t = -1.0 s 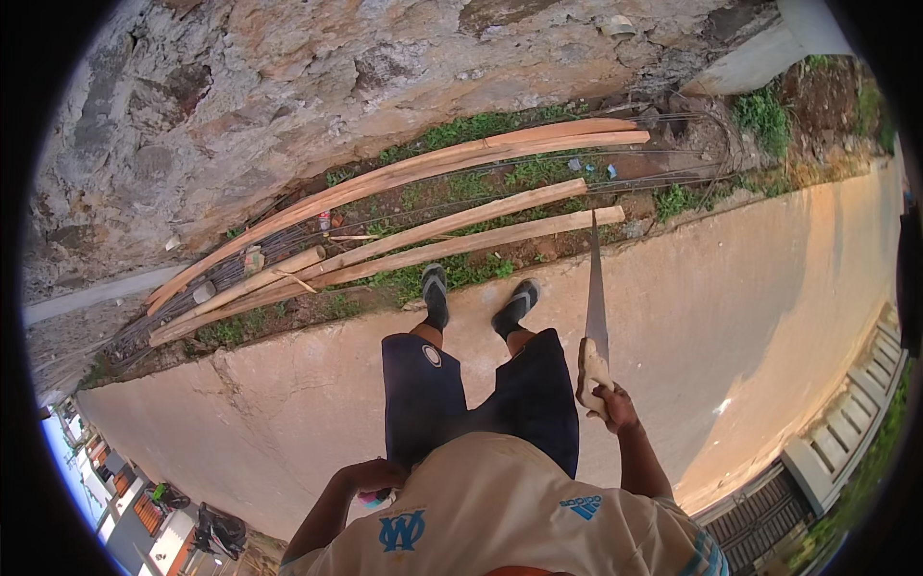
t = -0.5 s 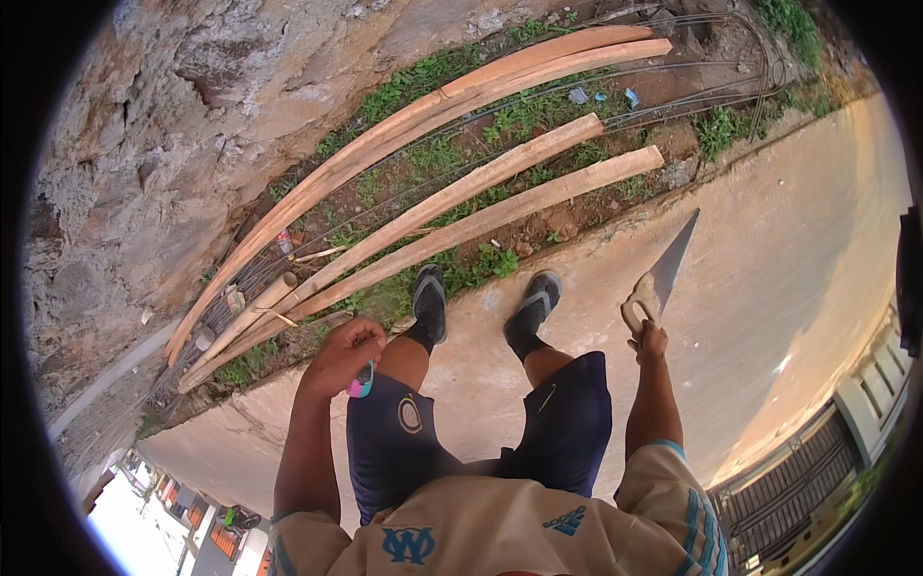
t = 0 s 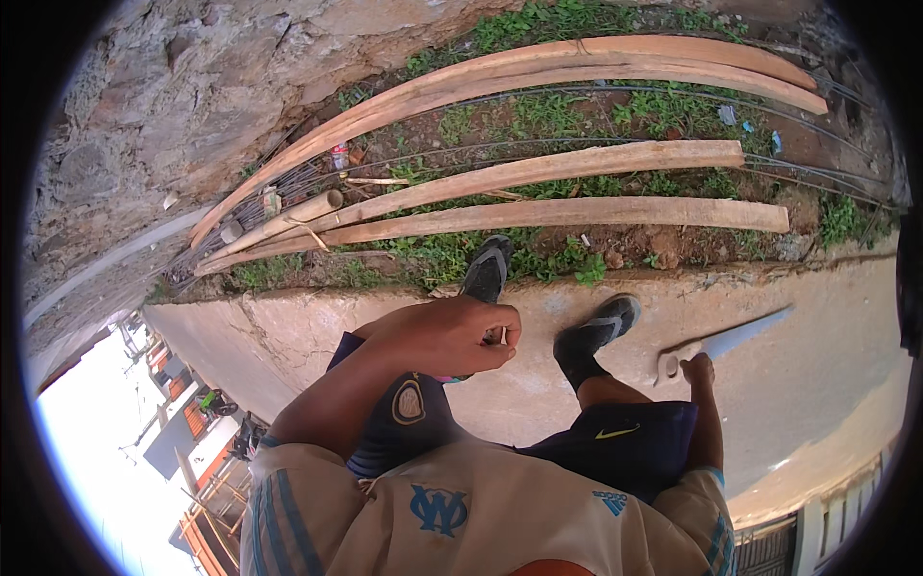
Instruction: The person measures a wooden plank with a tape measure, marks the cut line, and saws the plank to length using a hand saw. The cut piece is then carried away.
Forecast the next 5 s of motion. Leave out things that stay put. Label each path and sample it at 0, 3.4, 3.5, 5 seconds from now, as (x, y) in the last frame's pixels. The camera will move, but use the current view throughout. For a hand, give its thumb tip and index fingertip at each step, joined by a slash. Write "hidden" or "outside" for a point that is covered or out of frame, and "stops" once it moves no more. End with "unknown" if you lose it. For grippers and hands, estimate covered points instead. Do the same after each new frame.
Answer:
long wooden plank: (469, 219) (349, 304) (326, 321) (522, 536)
pink and blue tape measure: (454, 374) (328, 288) hidden hidden
left hand: (507, 358)/(504, 349) (320, 254)/(308, 202) (340, 321)/(332, 266) (452, 478)/(443, 464)
right hand: (681, 362)/(694, 357) (625, 361)/(621, 319) (614, 401)/(616, 359) (722, 571)/(729, 564)

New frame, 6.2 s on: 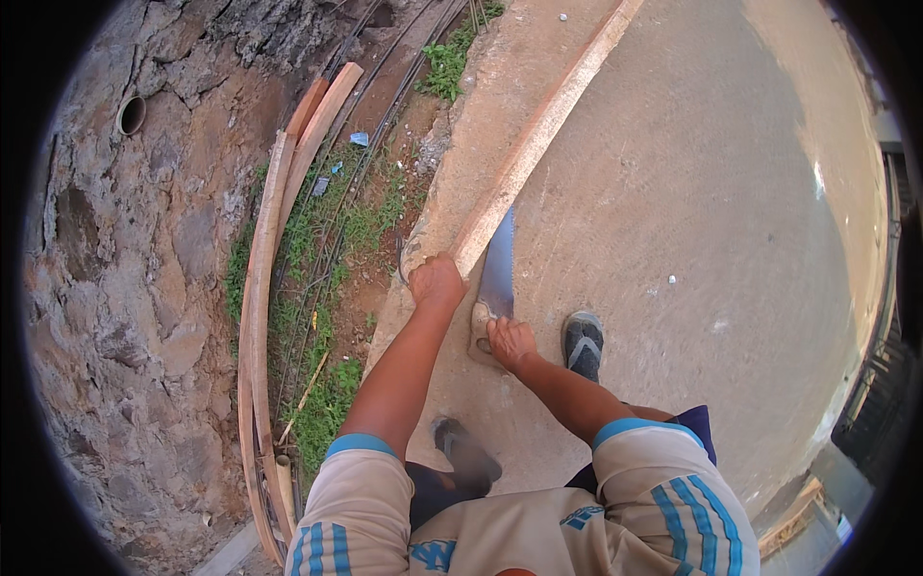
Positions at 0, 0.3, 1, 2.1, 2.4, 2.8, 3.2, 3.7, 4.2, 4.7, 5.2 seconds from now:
hand saw with wooden handle: (496, 285) (495, 293) (529, 259) (628, 216) stops
long wooden plank: (440, 292) (430, 313) (416, 330) (428, 309) stops
pink and blue tape measure: hidden hidden (401, 363) (394, 373) (389, 372) (400, 384) (407, 368) (423, 361) (475, 230) (518, 181) (509, 185)
left hand: (465, 283)/(441, 267) (451, 326)/(418, 301) (428, 347)/(403, 331) (413, 321)/(421, 338) (413, 339)/(413, 351) (427, 358)/(430, 368) (425, 342)/(426, 352) (449, 333)/(448, 343) (498, 204)/(498, 215) (537, 161)/(537, 168) (528, 164)/(528, 172)
right hand: (495, 336)/(500, 334) (492, 339)/(501, 332) (525, 331)/(532, 334) (396, 347)/(399, 350) (448, 263)/(451, 267) (641, 100)/(631, 106) (445, 291)/(441, 300) (581, 239)/(586, 254) (495, 520)/(496, 481) (526, 534)/(514, 487) (527, 532)/(515, 484)

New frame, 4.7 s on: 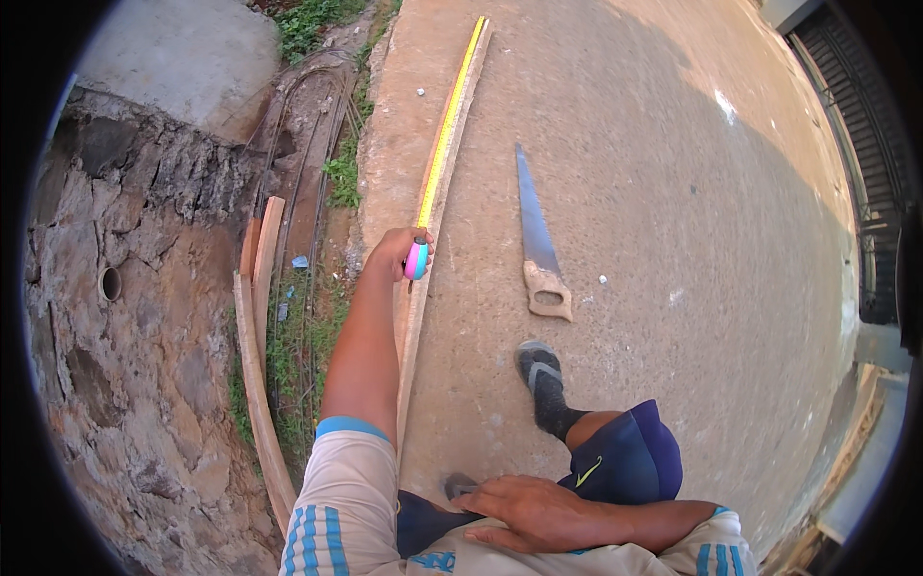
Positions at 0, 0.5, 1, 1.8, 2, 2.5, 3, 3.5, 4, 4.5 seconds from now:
hand saw with wooden handle: (538, 242) (538, 242) (538, 242) (538, 242) (543, 241) (555, 228) (559, 236) (478, 283) (429, 446) (433, 450)
pink and blue tape measure: (417, 259) (414, 264) (409, 316) (390, 485) (393, 480) (400, 481) (406, 474) (413, 459) stops
left hand: (426, 236)/(429, 242) (423, 241)/(425, 247) (413, 285)/(418, 297) (390, 457)/(395, 470) (394, 453)/(399, 469) (399, 452)/(403, 468) (405, 449)/(405, 463) (408, 441)/(407, 447) (395, 440)/(396, 448) (394, 440)/(394, 449)
right hand: (471, 539)/(456, 503) (468, 536)/(454, 500) (463, 537)/(450, 501) (506, 445)/(508, 425) (542, 305)/(542, 285) (545, 303)/(556, 283) (544, 274)/(551, 283) (486, 382)/(507, 378) (458, 484)/(476, 473) (468, 483)/(477, 469)

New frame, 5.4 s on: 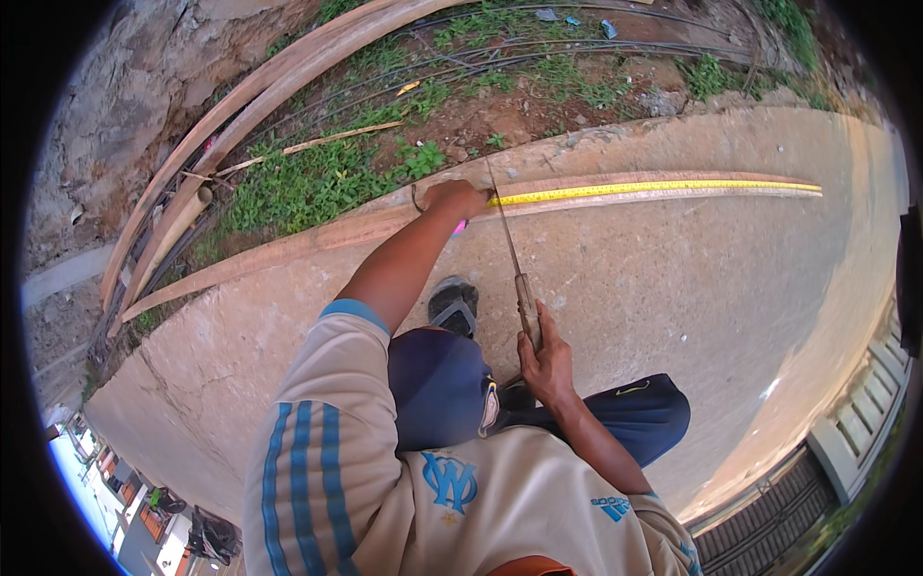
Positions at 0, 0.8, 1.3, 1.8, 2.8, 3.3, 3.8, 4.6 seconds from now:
pink and blue tape measure: (460, 225) (464, 226) (462, 226) (461, 235) (462, 235) (458, 244) (466, 272) (468, 292)
left hand: (490, 195)/(464, 200) (491, 195)/(465, 200) (493, 194)/(464, 199) (494, 197)/(467, 206) (495, 197)/(468, 209) (493, 206)/(468, 217) (493, 245)/(484, 245) (500, 279)/(488, 277)

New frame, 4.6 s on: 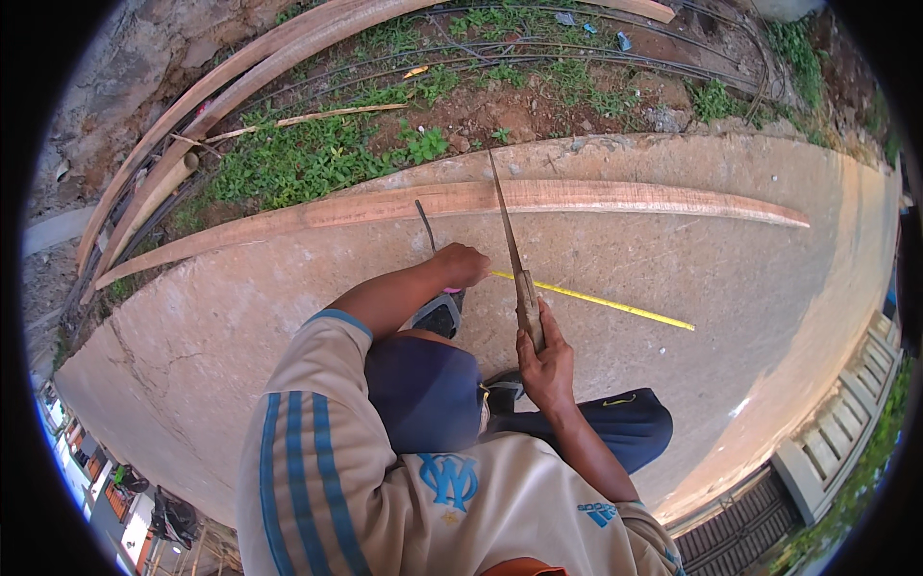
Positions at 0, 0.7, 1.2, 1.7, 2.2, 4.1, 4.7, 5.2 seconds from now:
hand saw with wooden handle: (516, 262) (512, 267) (511, 262) (502, 265) (502, 269) (499, 170) (499, 198) (503, 163)
long wooden plank: (411, 202) (411, 202) (411, 202) (411, 202) (406, 201) (400, 178) (402, 168) (404, 165)
pink and blue tape measure: (454, 287) (363, 303) (317, 325) hidden hidden hidden hidden hidden
left hand: (488, 276)/(476, 273) (380, 279)/(375, 274) (325, 298)/(322, 288) (374, 279)/(375, 270) (457, 213)/(453, 169) (461, 188)/(451, 151) (462, 181)/(447, 142) (464, 183)/(452, 143)
right hand: (523, 335)/(542, 300) (514, 333)/(531, 300) (508, 317)/(528, 284) (498, 328)/(519, 301) (498, 326)/(519, 304) (500, 231)/(517, 210) (502, 263)/(521, 244) (505, 221)/(521, 204)

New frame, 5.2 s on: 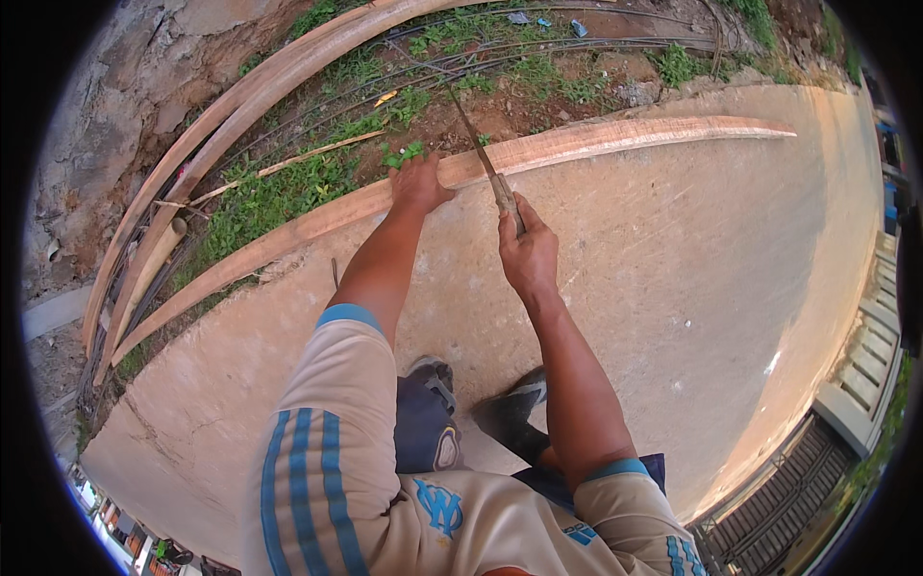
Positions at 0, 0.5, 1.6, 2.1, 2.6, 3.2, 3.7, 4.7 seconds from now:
hand saw with wooden handle: (487, 164) (489, 165) (479, 150) (482, 163) (495, 181) (484, 168) (482, 161) (484, 170)
right hand: (503, 221)/(514, 202) (517, 225)/(526, 208) (502, 202)/(509, 185) (503, 227)/(514, 208) (519, 257)/(529, 236) (499, 224)/(511, 204) (501, 215)/(511, 192) (508, 233)/(518, 213)

